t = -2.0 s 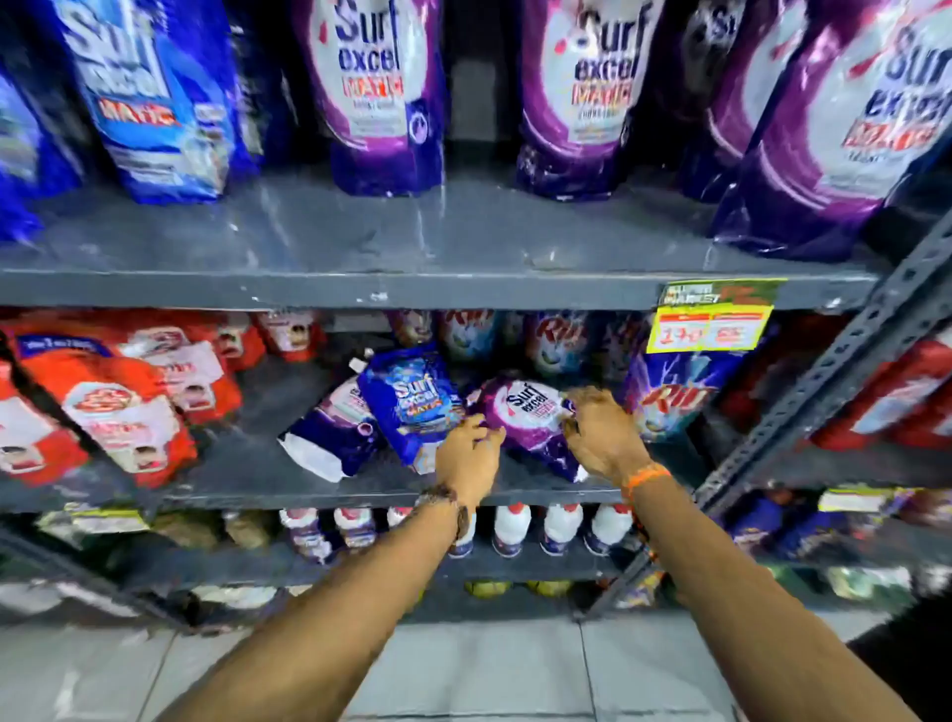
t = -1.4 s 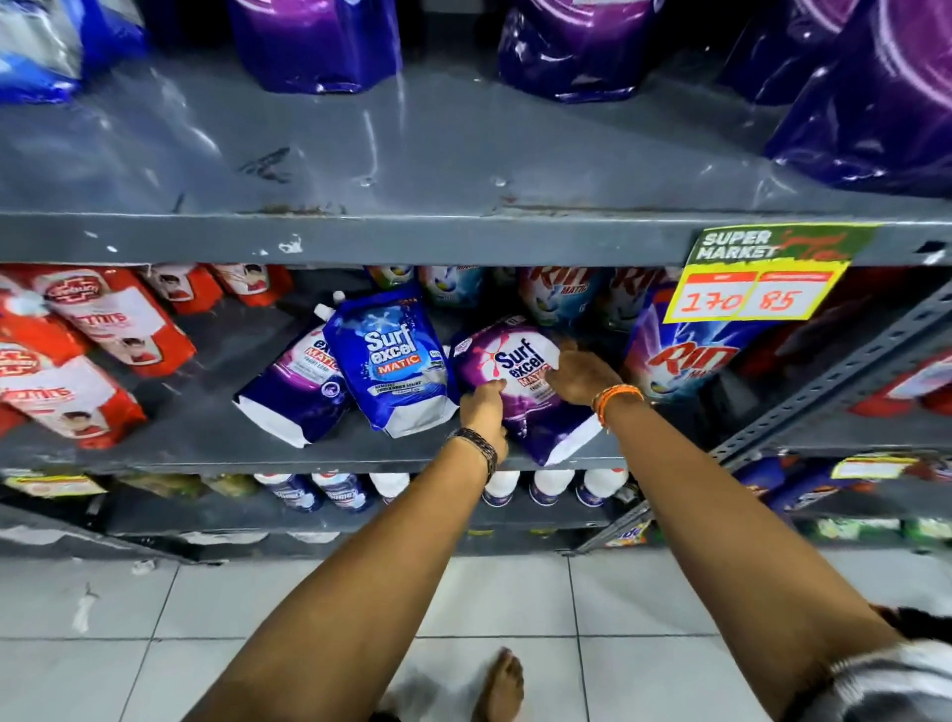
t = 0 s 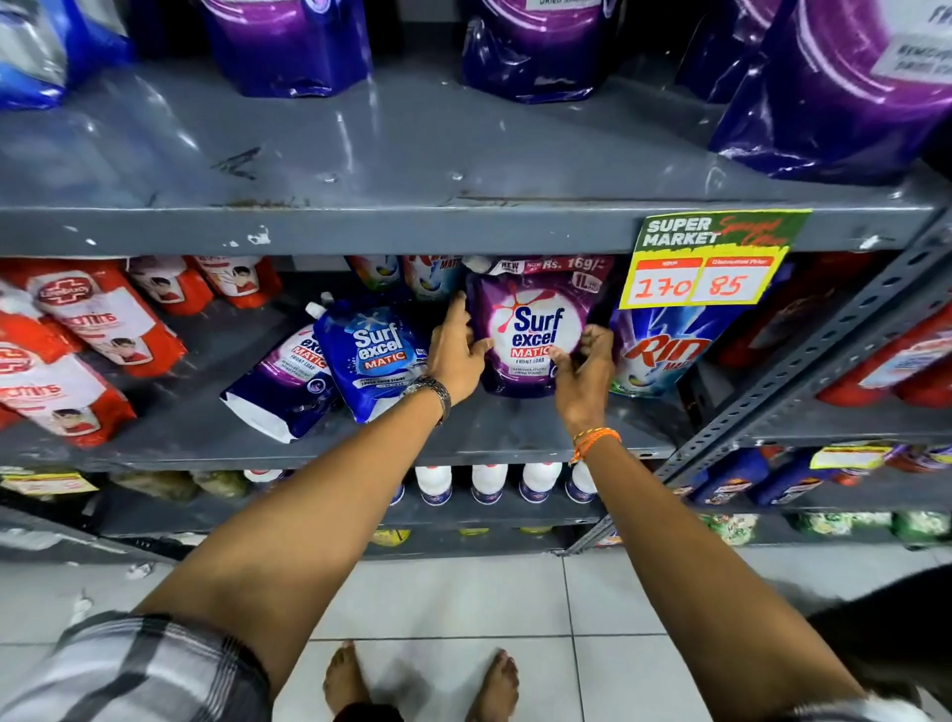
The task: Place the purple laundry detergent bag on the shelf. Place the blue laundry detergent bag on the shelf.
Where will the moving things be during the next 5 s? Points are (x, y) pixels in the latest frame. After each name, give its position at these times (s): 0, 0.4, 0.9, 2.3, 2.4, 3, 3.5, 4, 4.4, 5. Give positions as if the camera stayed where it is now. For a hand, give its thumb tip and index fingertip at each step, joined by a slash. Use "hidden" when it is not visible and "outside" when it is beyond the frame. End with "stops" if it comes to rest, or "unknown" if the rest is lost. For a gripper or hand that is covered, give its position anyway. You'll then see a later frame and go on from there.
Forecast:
blue Surf Excel detergent pouch: (373, 354) (373, 354) (372, 357) (388, 326) (386, 327) (375, 327) stops
purple Surf Excel detergent pouch: (286, 381) (286, 381) (286, 381) (286, 381) (286, 381) (284, 385) (219, 366) (185, 321) (187, 320) (173, 298)
left hand: (484, 347)/(463, 293) (374, 372)/(354, 346) (372, 377)/(358, 390) (377, 377)/(338, 317) (362, 377)/(328, 316) (264, 389)/(263, 374) (198, 422)/(194, 359) (198, 367)/(146, 300) (206, 366)/(154, 311) (369, 446)/(365, 404)
right hand: (555, 355)/(580, 339) (526, 391)/(546, 376) (407, 343)/(414, 356) (426, 353)/(441, 322) (432, 357)/(453, 331) (307, 373)/(319, 381) (243, 403)/(274, 347) (238, 343)/(256, 294) (240, 350)/(264, 301) (521, 417)/(528, 389)

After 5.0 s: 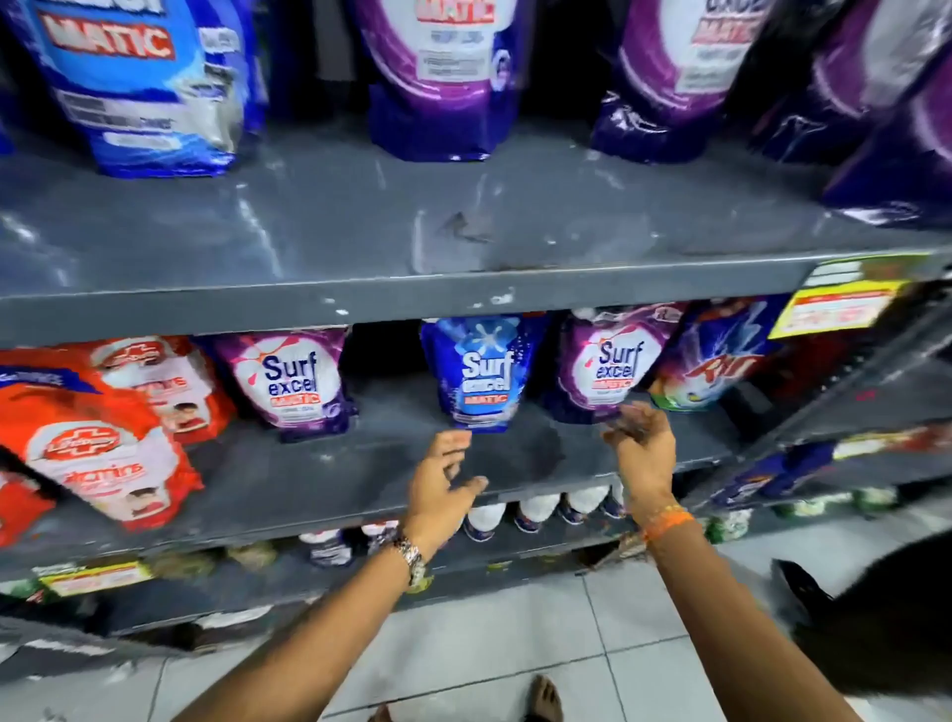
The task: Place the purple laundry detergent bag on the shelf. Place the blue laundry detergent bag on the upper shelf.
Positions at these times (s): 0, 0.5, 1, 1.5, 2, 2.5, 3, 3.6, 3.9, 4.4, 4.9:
purple Surf Excel detergent pouch: (613, 362) (616, 357) (572, 407) (308, 439) (273, 447) (284, 463) stops
blue Surf Excel detergent pouch: (483, 371) (483, 371) (483, 371) (483, 371) (483, 371) (483, 371) (488, 370) (463, 476) (327, 301) outside outside
left hand: (484, 487)/(473, 445) (598, 427)/(552, 382) (546, 480)/(503, 432) (319, 507)/(273, 446) (296, 508)/(241, 453) (447, 499)/(394, 434) (472, 427)/(433, 378) (453, 557)/(391, 455) (298, 506)/(120, 305) (58, 146)/outside (58, 198)/outside
right hand: (612, 442)/(623, 414) (617, 403)/(629, 364) (577, 446)/(590, 407) (343, 470)/(361, 424) (309, 479)/(334, 424) (519, 411)/(550, 371) (511, 398)/(517, 358) (507, 501)/(517, 446) (416, 385)/(428, 270) outside (118, 23)/outside

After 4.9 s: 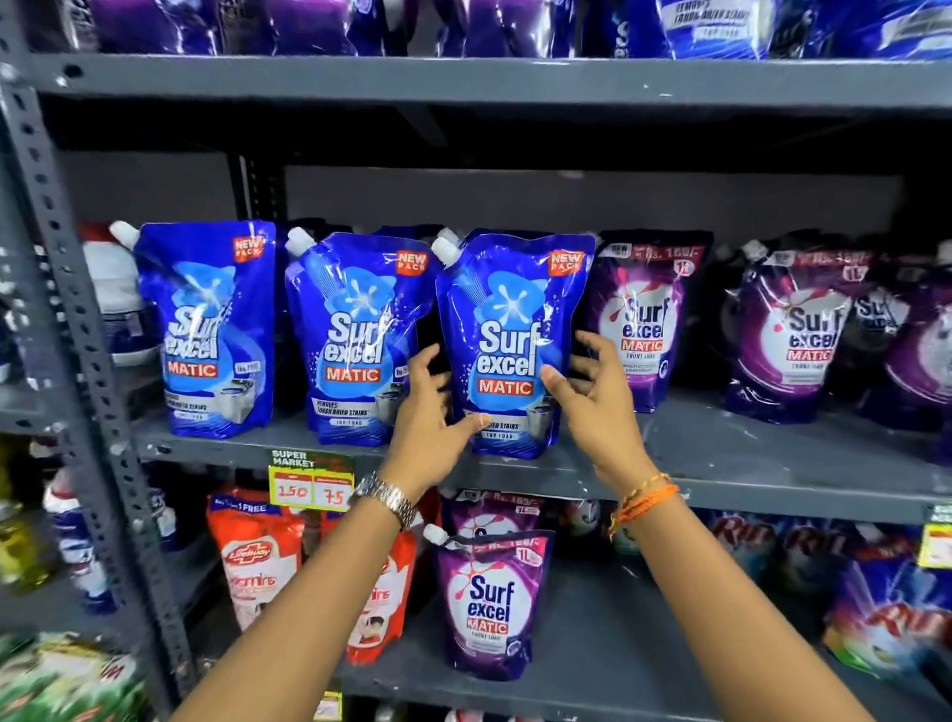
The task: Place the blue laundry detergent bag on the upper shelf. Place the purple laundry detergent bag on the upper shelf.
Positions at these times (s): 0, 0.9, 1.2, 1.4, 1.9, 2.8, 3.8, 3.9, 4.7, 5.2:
purple Surf Excel detergent pouch: (489, 603) (490, 595) (499, 615) (520, 635) (672, 435) (687, 347) (681, 369) stops
purple Surf Excel detergent pouch: (492, 514) (492, 514) (492, 514) (492, 514) (492, 514) (492, 514) (492, 514) (489, 544) (567, 636) (915, 523)
left hand: (488, 422)/(441, 349) (486, 657)/(443, 596) (498, 678)/(453, 623) (520, 708)/(471, 639) (671, 554)/(611, 472) (682, 428)/(617, 366) (501, 622)/(444, 561) (496, 611)/(448, 553) (570, 703)/(523, 620) (923, 634)/(816, 533)
right hand: (543, 369)/(572, 336) (523, 617)/(530, 588) (531, 623)/(540, 604) (557, 636)/(564, 613) (721, 439)/(735, 402) (728, 354)/(742, 331) (539, 559)/(548, 543) (527, 555)/(535, 535) (603, 623)/(602, 610) outside

